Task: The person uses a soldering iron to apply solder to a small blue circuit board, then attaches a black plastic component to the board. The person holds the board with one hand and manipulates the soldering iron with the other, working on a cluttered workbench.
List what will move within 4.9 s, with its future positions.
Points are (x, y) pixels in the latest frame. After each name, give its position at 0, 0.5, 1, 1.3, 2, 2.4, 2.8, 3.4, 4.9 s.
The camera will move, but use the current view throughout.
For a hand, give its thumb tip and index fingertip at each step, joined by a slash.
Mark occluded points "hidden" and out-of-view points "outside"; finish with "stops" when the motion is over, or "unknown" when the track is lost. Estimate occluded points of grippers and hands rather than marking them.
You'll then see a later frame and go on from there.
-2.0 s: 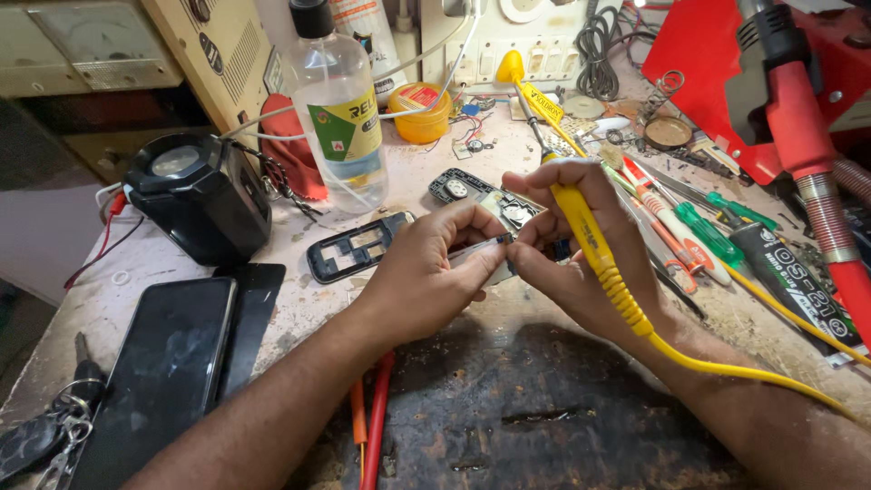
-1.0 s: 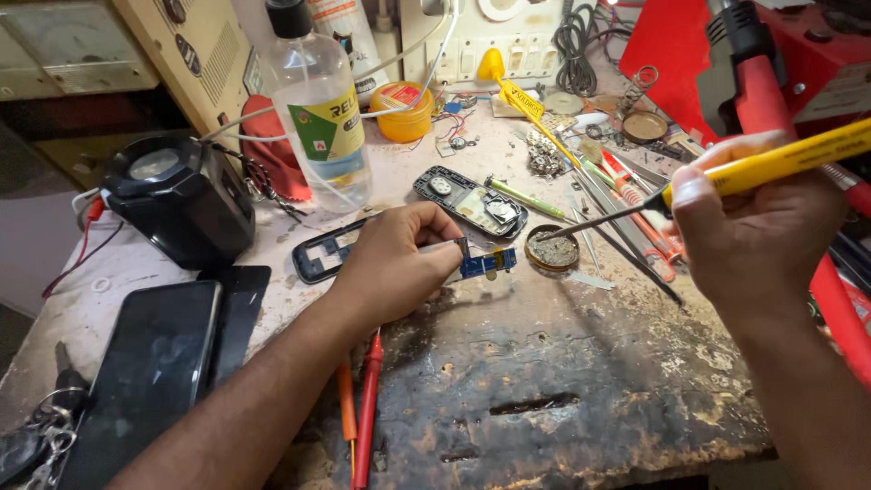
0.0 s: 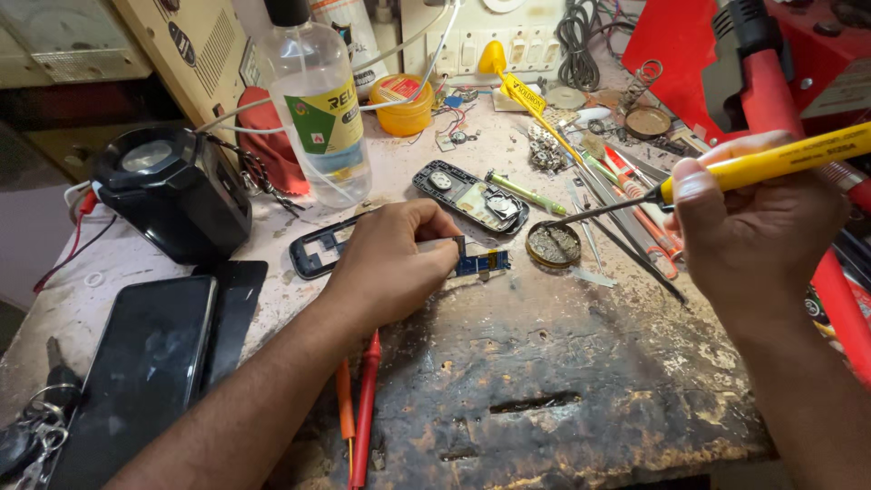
yellow soldering iron: (728, 174) (700, 170) (669, 207) (659, 210) (658, 211) (655, 213) (652, 219) stops
right hand: (688, 161)/(702, 167) (656, 161)/(672, 170) (628, 189)/(652, 202) (618, 192)/(642, 199) (617, 196)/(639, 208) (608, 191)/(635, 211) (607, 201)/(639, 215) stops

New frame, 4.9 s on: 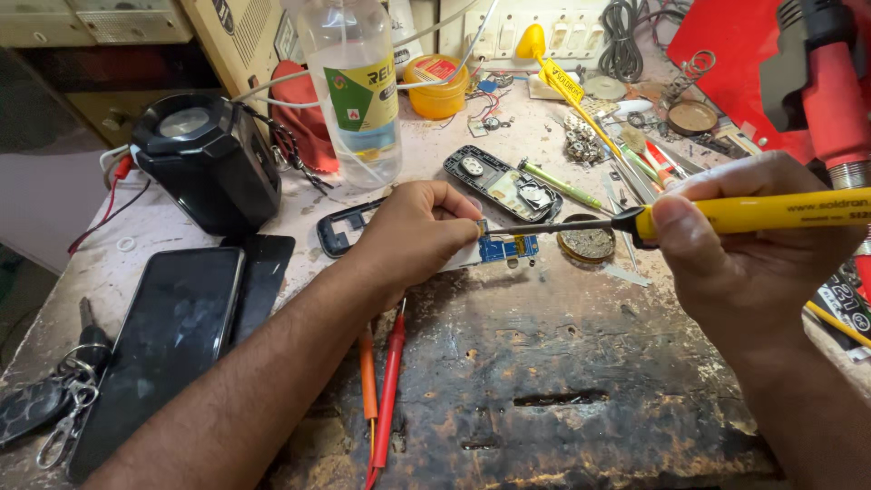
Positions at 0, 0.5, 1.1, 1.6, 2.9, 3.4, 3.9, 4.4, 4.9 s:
yellow soldering iron: (710, 218) (712, 219) (717, 216) (714, 221) (716, 224) (785, 206) (792, 207) (792, 208) (787, 214)
small blue and white circuit board: (483, 250) (482, 251) (483, 250) (484, 251) (485, 254) (491, 278) stops
left hand: (474, 232)/(476, 225) (476, 231)/(478, 225) (476, 232)/(476, 223) (478, 233)/(476, 223) (481, 236)/(476, 225) (491, 260)/(495, 254) stops
right hand: (667, 193)/(696, 212) (667, 193)/(696, 212) (670, 190)/(697, 206) (669, 199)/(702, 215) (675, 204)/(706, 218) (745, 195)/(761, 200) (751, 196)/(763, 205) (750, 198)/(761, 199) (737, 208)/(757, 206)

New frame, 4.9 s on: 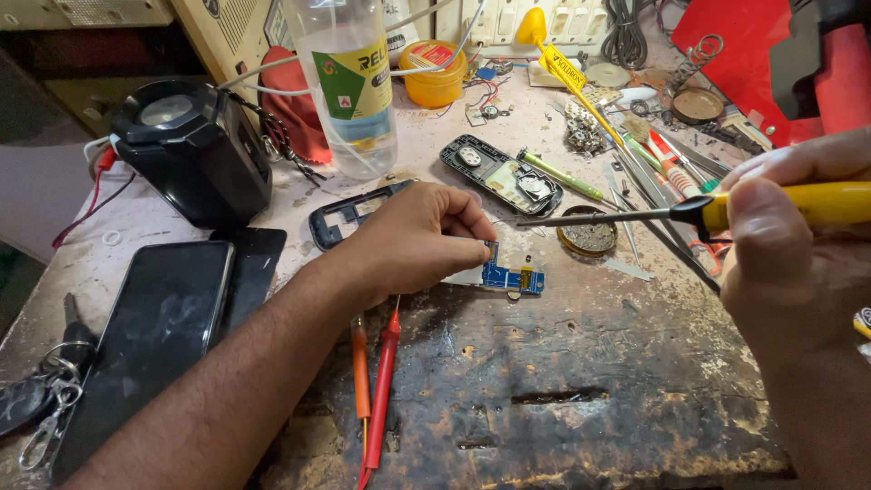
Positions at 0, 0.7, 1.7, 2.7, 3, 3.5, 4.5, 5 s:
yellow soldering iron: (803, 207) (749, 253) (746, 264) (732, 272) stops
left hand: (483, 256)/(489, 250) (481, 256)/(485, 251) (483, 256)/(484, 219) (481, 255)/(482, 216) (481, 255)/(481, 215) (482, 256)/(481, 214) (482, 254)/(483, 217) (482, 255)/(485, 225)
right hand: (750, 201)/(769, 199) (702, 234)/(732, 221) (703, 252)/(728, 250) (679, 247)/(713, 246) (676, 250)/(713, 251) (673, 244)/(718, 244) (670, 251)/(711, 251) (676, 252)/(715, 239)

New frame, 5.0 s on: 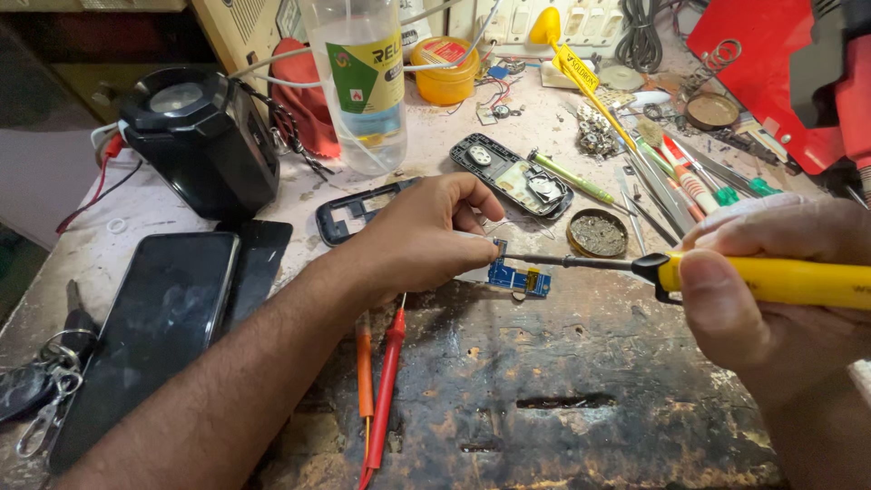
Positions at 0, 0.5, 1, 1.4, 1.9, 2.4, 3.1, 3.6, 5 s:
right hand: (695, 257)/(734, 245) (694, 254)/(735, 255) (694, 248)/(735, 247) (697, 249)/(739, 242) (692, 247)/(735, 251) (698, 252)/(737, 247) (696, 252)/(732, 243) (696, 247)/(738, 241) (701, 240)/(737, 236)

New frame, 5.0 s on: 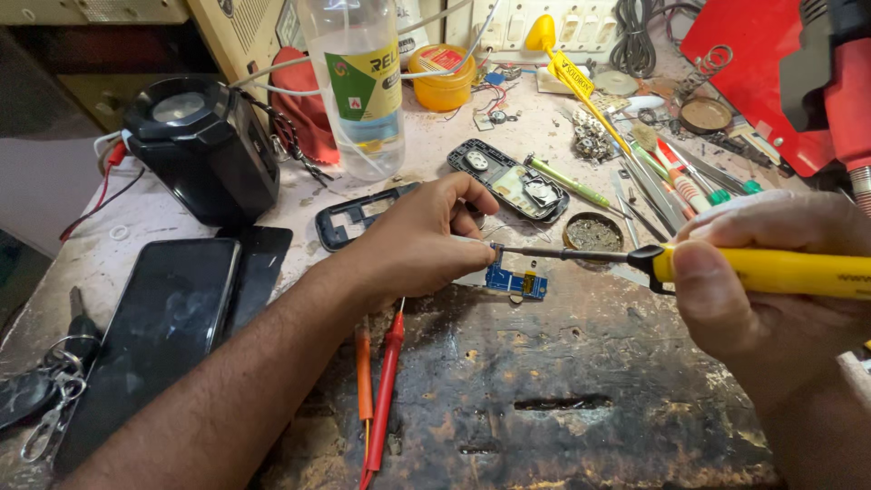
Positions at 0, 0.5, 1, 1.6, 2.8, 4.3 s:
yellow soldering iron: (742, 268) (758, 264) (779, 254) (789, 255) (745, 257) (732, 256)
small blue and white circuit board: (490, 276) (490, 274) (496, 268) (491, 250) stops
left hand: (490, 259)/(490, 218) (492, 255)/(492, 218) (493, 244)/(495, 237) (487, 225)/(488, 220) (484, 226)/(481, 226) (483, 225)/(478, 226)
right hand: (690, 241)/(725, 236) (701, 231)/(738, 244) (729, 222)/(761, 233) (725, 223)/(755, 229) (681, 228)/(717, 225) (669, 232)/(704, 224)

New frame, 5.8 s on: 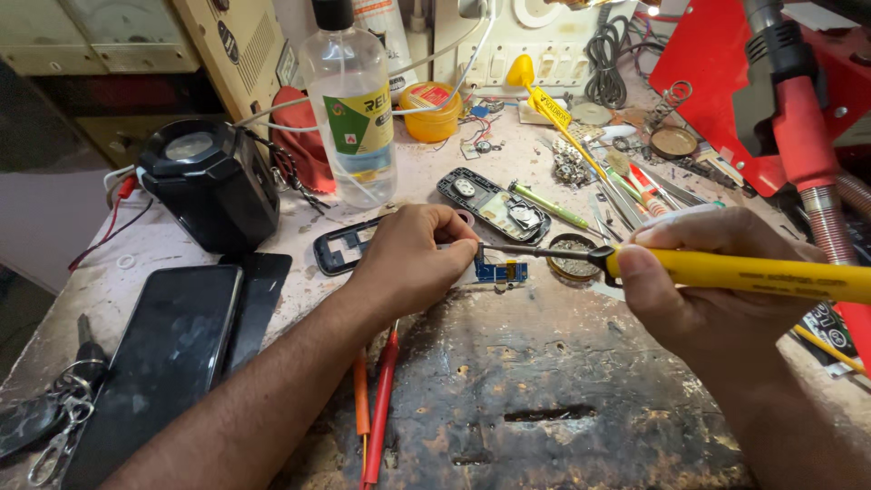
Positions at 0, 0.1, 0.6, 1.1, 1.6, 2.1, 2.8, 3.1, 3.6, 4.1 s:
yellow soldering iron: (686, 268) (681, 271) (678, 270) (686, 275) (773, 238) outside (771, 36) (730, 76) stops
left hand: (471, 245)/(466, 247) (471, 245)/(464, 247) (470, 246)/(464, 248) (470, 246)/(466, 247) (473, 252)/(472, 246) (482, 261)/(484, 253) (494, 298)/(484, 237) (483, 312)/(460, 260) (474, 307)/(464, 256) (462, 296)/(477, 234)
right hand: (631, 244)/(660, 239) (628, 246)/(656, 239) (631, 249)/(656, 243) (627, 253)/(656, 243) (684, 215)/(713, 233) (856, 91)/(859, 105) (707, 55)/(742, 57) (660, 129)/(713, 119) (538, 310)/(534, 273) (546, 282)/(538, 244)

